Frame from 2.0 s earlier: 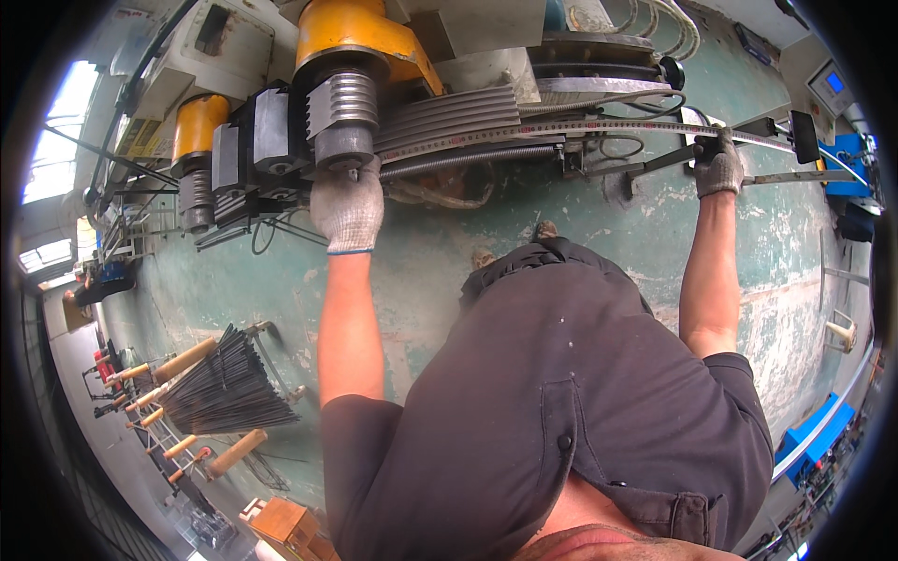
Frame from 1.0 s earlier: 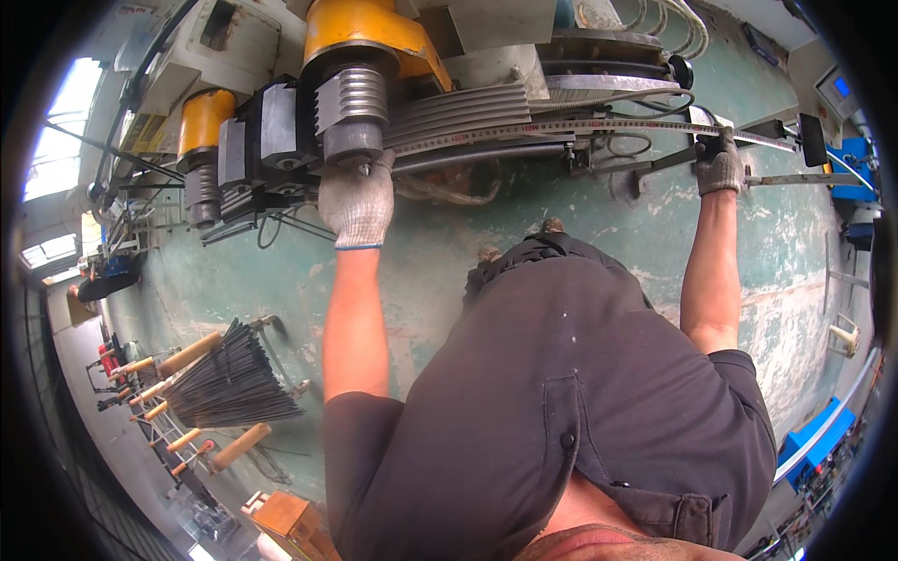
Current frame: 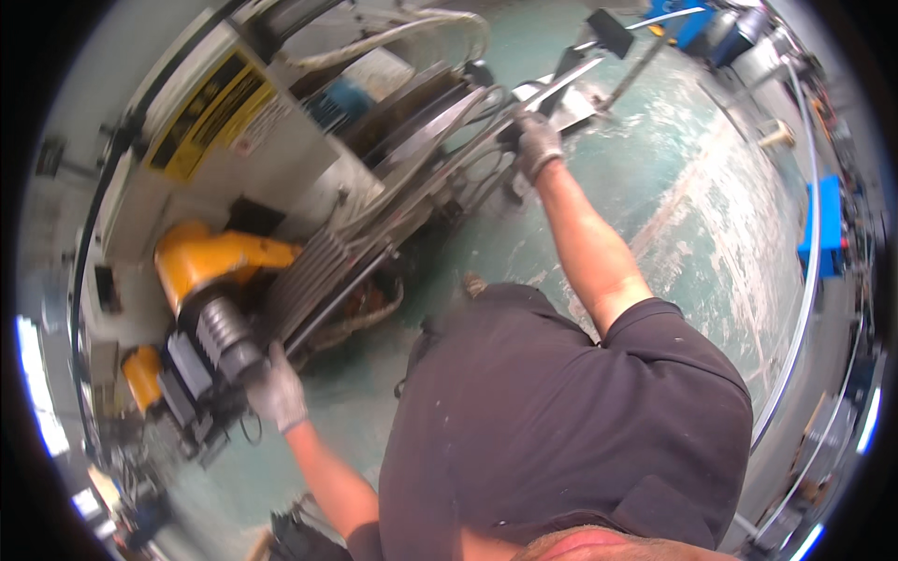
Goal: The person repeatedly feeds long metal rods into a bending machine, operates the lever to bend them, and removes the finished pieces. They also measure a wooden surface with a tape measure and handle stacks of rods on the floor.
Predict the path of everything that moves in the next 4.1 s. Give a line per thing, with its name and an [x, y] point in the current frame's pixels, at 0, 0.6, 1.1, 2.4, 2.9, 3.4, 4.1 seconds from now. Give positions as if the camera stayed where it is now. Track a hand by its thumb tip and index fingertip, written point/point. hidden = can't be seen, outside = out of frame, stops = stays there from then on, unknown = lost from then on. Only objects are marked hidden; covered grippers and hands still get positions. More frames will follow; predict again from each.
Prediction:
steel tape measure: [428, 189] [394, 221] [400, 237] hidden hidden hidden hidden
left hand: [272, 340]/[260, 369] [280, 331]/[269, 349] [322, 334]/[300, 343] [404, 163]/[369, 164] [610, 49]/[580, 54] [614, 50]/[587, 51] [617, 54]/[591, 51]
right hand: [516, 104]/[509, 112] [532, 99]/[522, 100] [516, 128]/[500, 133] [640, 102]/[633, 108] [621, 29]/[613, 26] [586, 82]/[573, 86] [556, 79]/[554, 85]

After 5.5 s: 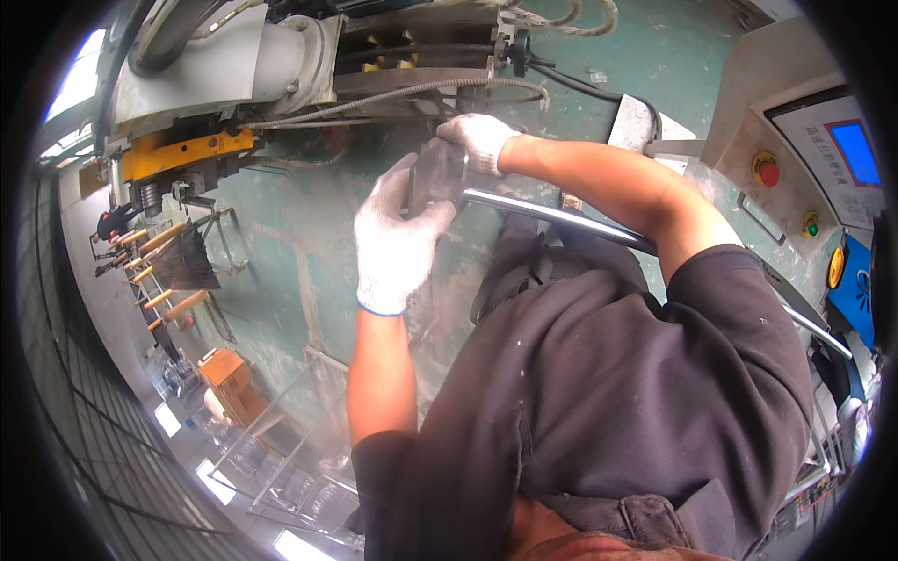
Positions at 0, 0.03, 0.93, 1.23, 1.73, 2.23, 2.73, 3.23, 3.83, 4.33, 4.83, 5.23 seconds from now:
steel tape measure: hidden hidden hidden hidden hidden hidden hidden hidden [168, 215] [172, 196] [176, 190] [204, 220]
L-shaped hex key: hidden hidden hidden [450, 115] [469, 168] [466, 172] [471, 163] [496, 152] hidden hidden hidden hidden
black stop plate on steel rod: [438, 177] [436, 176] [437, 180] [437, 187] [436, 176] [435, 175] [440, 181] [431, 189] [402, 207] stops
left hand: [443, 206]/[431, 173] [442, 205]/[428, 169] [447, 213]/[433, 171] [446, 217]/[428, 174] [451, 198]/[444, 174] [454, 199]/[441, 178] [448, 207]/[439, 175] [471, 202]/[438, 157] [222, 223]/[206, 213] [195, 190]/[178, 176] [200, 184]/[191, 175] [193, 211]/[191, 206]
right hand: [440, 152]/[444, 144] [441, 152]/[443, 143] [456, 166]/[441, 144] [452, 148]/[441, 137] [483, 184]/[459, 161] [477, 184]/[463, 163] [480, 181]/[477, 160] [510, 171]/[499, 150] [392, 201]/[388, 190] [218, 196]/[211, 180] [206, 174]/[210, 167] [322, 229]/[331, 212]

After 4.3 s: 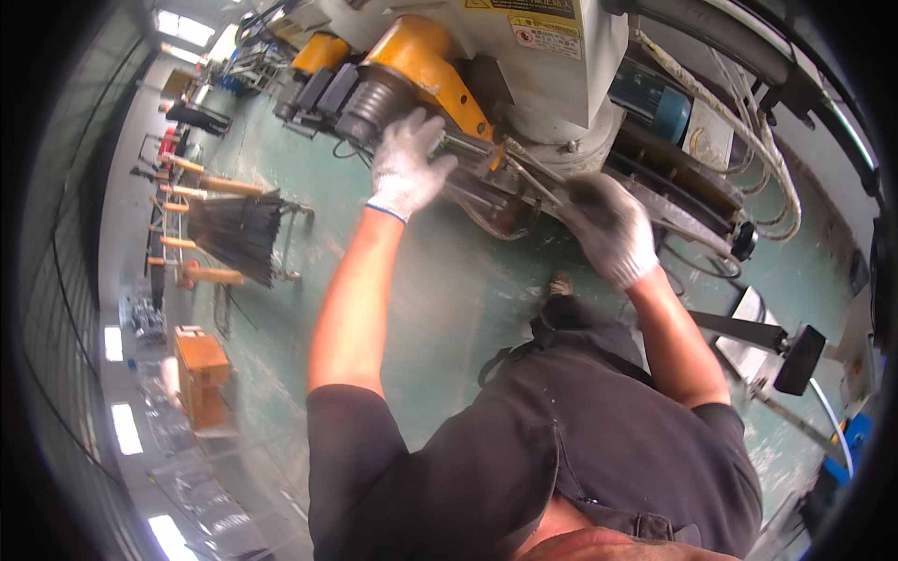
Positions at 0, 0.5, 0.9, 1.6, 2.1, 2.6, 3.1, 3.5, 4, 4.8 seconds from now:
steel tape measure: [428, 136] [461, 135] [505, 219] [542, 225] [523, 197] [517, 193] [515, 192] [519, 191] [520, 191] [464, 143]
left hand: [447, 158]/[437, 120] [466, 159]/[471, 136] [404, 181]/[408, 173] [399, 167]/[404, 161] [403, 145]/[394, 139] [410, 152]/[388, 136] [401, 150]/[387, 133] [410, 148]/[395, 139] [410, 150]/[396, 138] [482, 152]/[474, 130]
right hand: [566, 208]/[571, 181] [504, 156]/[516, 154] [733, 350]/[743, 338] [687, 286]/[675, 287] [711, 295]/[700, 294] [720, 307]/[710, 296] [721, 317]/[713, 301] [721, 307]/[711, 294] [718, 309]/[710, 292] [531, 316]/[525, 315]

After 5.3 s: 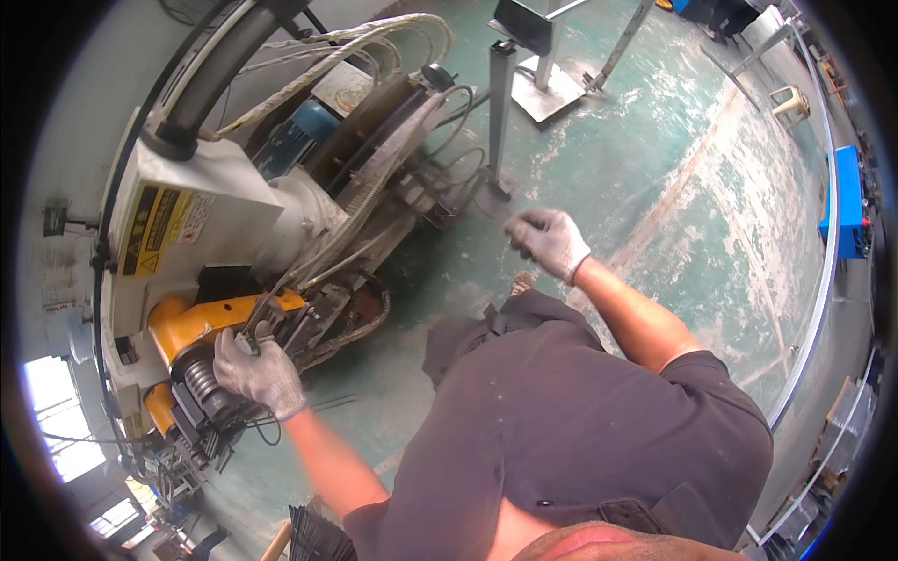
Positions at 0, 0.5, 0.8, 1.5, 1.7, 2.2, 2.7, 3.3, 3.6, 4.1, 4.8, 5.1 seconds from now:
L-shaped hex key: hidden hidden hidden [501, 92] [502, 96] [503, 96] [466, 50] [494, 53] stops
black stop plate on steel rod: [522, 27] [522, 27] [522, 27] [512, 36] [515, 41] [513, 36] [514, 36] [510, 35] [514, 36] [513, 34] [501, 31] [513, 35]
left hand: [259, 326]/[227, 329] [452, 108]/[433, 110] [500, 49]/[477, 60] [535, 46]/[502, 55] [538, 50]/[504, 59] [537, 49]/[506, 52] [535, 48]/[506, 51] [531, 46]/[509, 51] [536, 51]/[510, 51] [533, 48]/[505, 48] [519, 43]/[504, 48] [531, 48]/[506, 50]
right hand: [510, 222]/[509, 227] [570, 30]/[566, 38] [554, 4]/[551, 4] [493, 91]/[494, 97] [487, 94]/[489, 102] [486, 91]/[486, 100] [467, 51]/[483, 70] [511, 60]/[516, 75] [514, 62]/[526, 78] [512, 61]/[532, 72] [510, 62]/[537, 74] [513, 64]/[527, 78]

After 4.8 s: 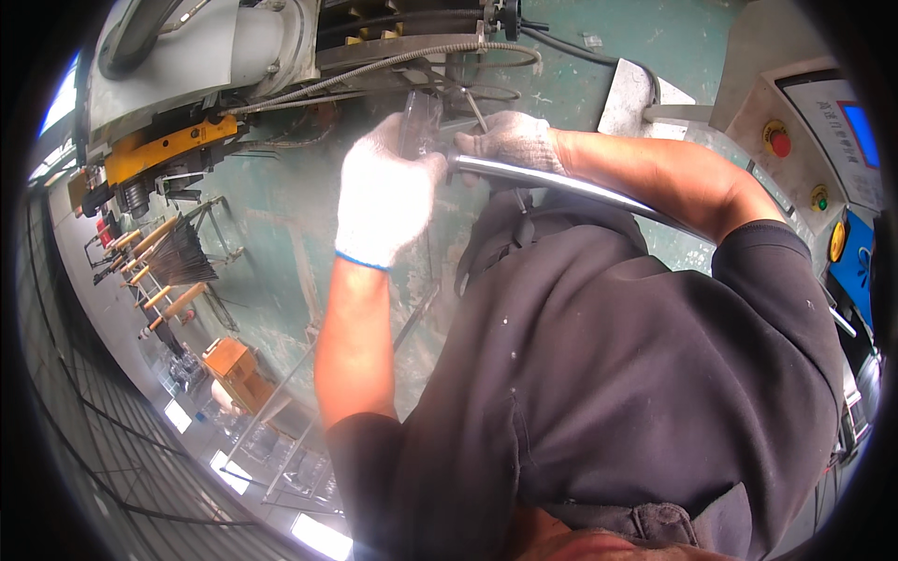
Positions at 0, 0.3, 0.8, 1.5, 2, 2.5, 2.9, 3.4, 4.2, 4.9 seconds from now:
steel tape measure: [168, 182] [168, 182] [168, 182] [168, 182] [168, 182] [168, 182] [168, 182] [170, 175] [202, 184] [211, 188]
L-shaped hex key: [474, 111] [473, 110] [465, 91] [457, 136] [454, 135] hidden hidden hidden hidden hidden
black stop plate on steel rod: [420, 133] [422, 155] [422, 160] [424, 157] [420, 154] [406, 174] stops
left hand: [433, 160]/[427, 140] [433, 183]/[421, 148] [431, 195]/[414, 146] [434, 189]/[419, 146] [431, 185]/[415, 146] [379, 208]/[350, 159] [222, 219]/[203, 211] [187, 183]/[165, 169] [179, 197]/[175, 192] [176, 189]/[176, 182]
right hand: [450, 143]/[468, 177] [445, 150]/[459, 168] [484, 91]/[475, 83] [468, 131]/[461, 131] [462, 134]/[458, 127] [562, 39]/outside [333, 212]/[332, 190] [234, 170]/[240, 147] [273, 158]/[277, 149] [267, 177]/[273, 173]

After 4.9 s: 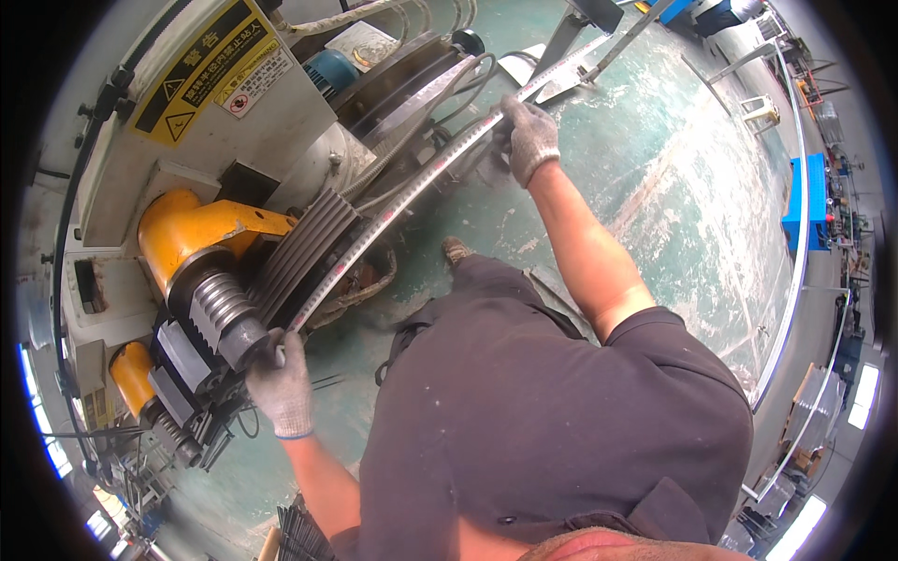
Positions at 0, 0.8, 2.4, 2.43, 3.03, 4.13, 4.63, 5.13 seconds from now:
steel tape measure: [414, 189] [385, 197] [373, 209] [372, 209] [385, 213] [354, 193] hidden hidden
left hand: [293, 334]/[281, 335] [293, 316]/[281, 331] [294, 308]/[283, 325] [294, 308]/[283, 325] [335, 294]/[318, 298] [433, 111]/[400, 114] [570, 6]/[550, 24] [579, 4]/[554, 24]
right hand: [505, 97]/[497, 109] [524, 68]/[520, 80] [528, 65]/[516, 73] [528, 65]/[516, 73] [489, 102]/[478, 118] [628, 60]/[620, 65] outside [560, 33]/[551, 41]

